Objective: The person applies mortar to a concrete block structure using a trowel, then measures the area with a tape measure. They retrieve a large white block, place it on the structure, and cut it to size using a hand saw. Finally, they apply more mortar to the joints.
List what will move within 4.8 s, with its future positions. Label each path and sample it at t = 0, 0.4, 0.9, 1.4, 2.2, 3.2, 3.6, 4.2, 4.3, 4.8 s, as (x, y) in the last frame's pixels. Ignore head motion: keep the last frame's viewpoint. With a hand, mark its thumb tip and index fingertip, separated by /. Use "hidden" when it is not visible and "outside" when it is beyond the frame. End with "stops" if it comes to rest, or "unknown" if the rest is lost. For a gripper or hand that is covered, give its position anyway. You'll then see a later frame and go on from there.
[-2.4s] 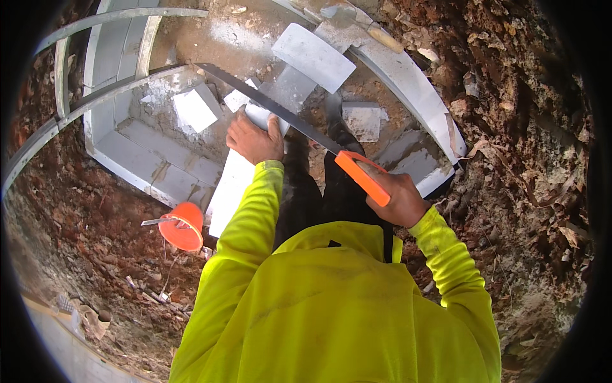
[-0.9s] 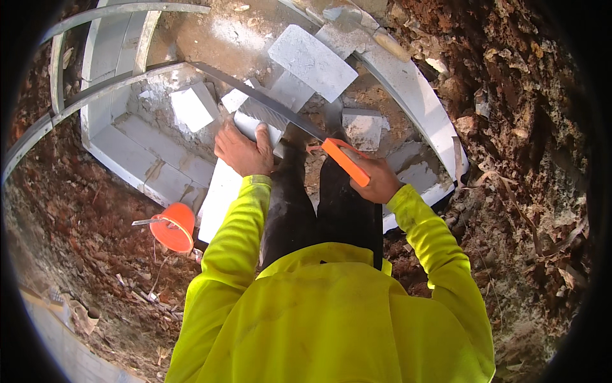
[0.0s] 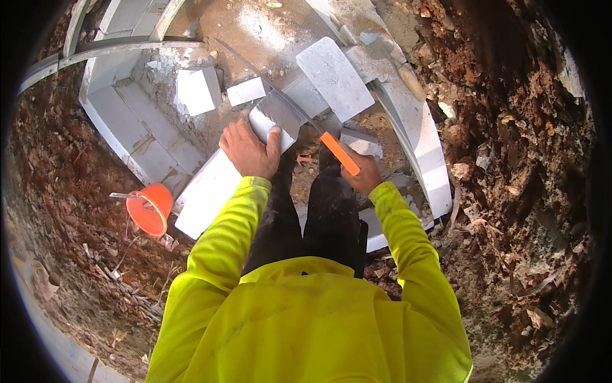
hand saw with orange handle: (298, 112) (315, 126) (361, 60) (363, 20) (343, 29) (246, 78) stops
large white block: (228, 174) (232, 175) (231, 172) (239, 172) (239, 172) (239, 172) (233, 176) (224, 171) (225, 182) (200, 188)
left hand: (277, 130)/(248, 112) (270, 129)/(247, 112) (273, 129)/(250, 110) (274, 179)/(240, 164) (252, 252)/(235, 249) (257, 250)/(236, 245) (235, 213)/(199, 204) (215, 199)/(194, 189) (229, 211)/(196, 205) (277, 243)/(251, 238)
right hand: (346, 170)/(341, 145) (351, 185)/(347, 158) (376, 163)/(379, 136) (371, 117)/(352, 81) (339, 138)/(328, 102) (419, 72)/(430, 62) (268, 144)/(230, 104) (283, 152)/(227, 133) (271, 145)/(230, 111) (446, 81)/(440, 62)

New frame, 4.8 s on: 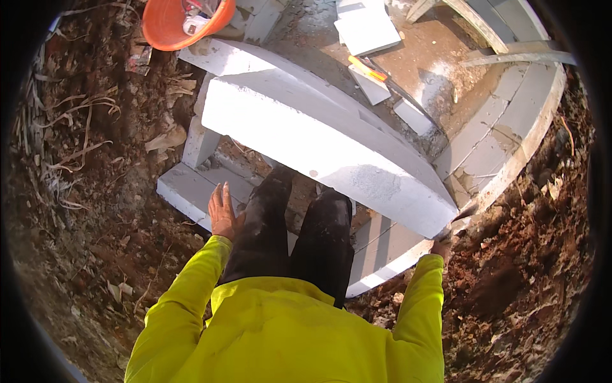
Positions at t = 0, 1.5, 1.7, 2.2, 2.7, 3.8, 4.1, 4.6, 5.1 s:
trowel with wooden handle: hidden (258, 128) (257, 130) (219, 99) (221, 93) (230, 112) (232, 87) (263, 113) (246, 137)
left hand: (238, 214)/(221, 183) (263, 180)/(254, 177) (259, 198)/(249, 191) (265, 219)/(255, 212) (262, 217)/(254, 210) (263, 215)/(254, 209) (266, 217)/(257, 210) stops
right hand: (429, 239)/(438, 230) (257, 140)/(258, 133) (258, 143)/(259, 138) (213, 109)/(219, 110) (214, 107)/(219, 103) (233, 126)/(234, 119) (228, 109)/(236, 105) (266, 126)/(265, 116) (245, 149)/(245, 145)

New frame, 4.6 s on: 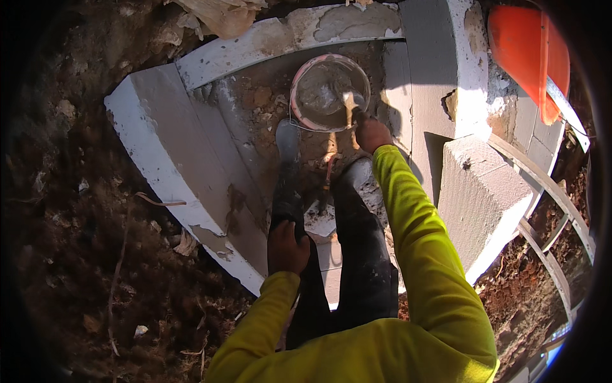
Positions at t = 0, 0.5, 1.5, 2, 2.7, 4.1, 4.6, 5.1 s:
trowel with wooden handle: (348, 103) (328, 120) (281, 68) (338, 102) (235, 69) (234, 109) (222, 101) (277, 75)
right hand: (358, 129)/(361, 117) (343, 146)/(341, 137) (287, 90)/(295, 86) (347, 123)/(350, 123) (246, 103)/(253, 90) (244, 132)/(251, 118) (234, 123)/(243, 109) (280, 94)/(282, 97)

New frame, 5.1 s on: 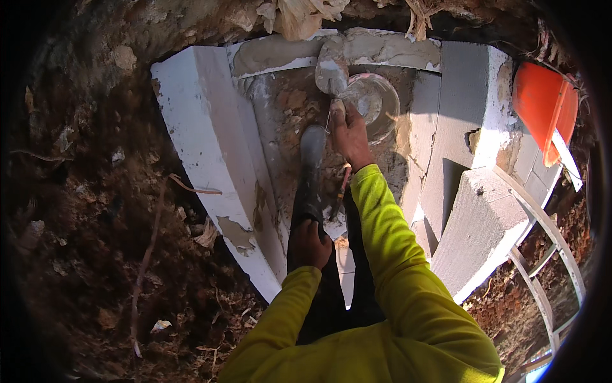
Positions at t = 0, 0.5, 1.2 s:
trowel with wooden handle: (333, 84) (326, 110) (361, 138)
right hand: (333, 103)/(331, 105) (334, 148)/(340, 133) (369, 161)/(365, 155)

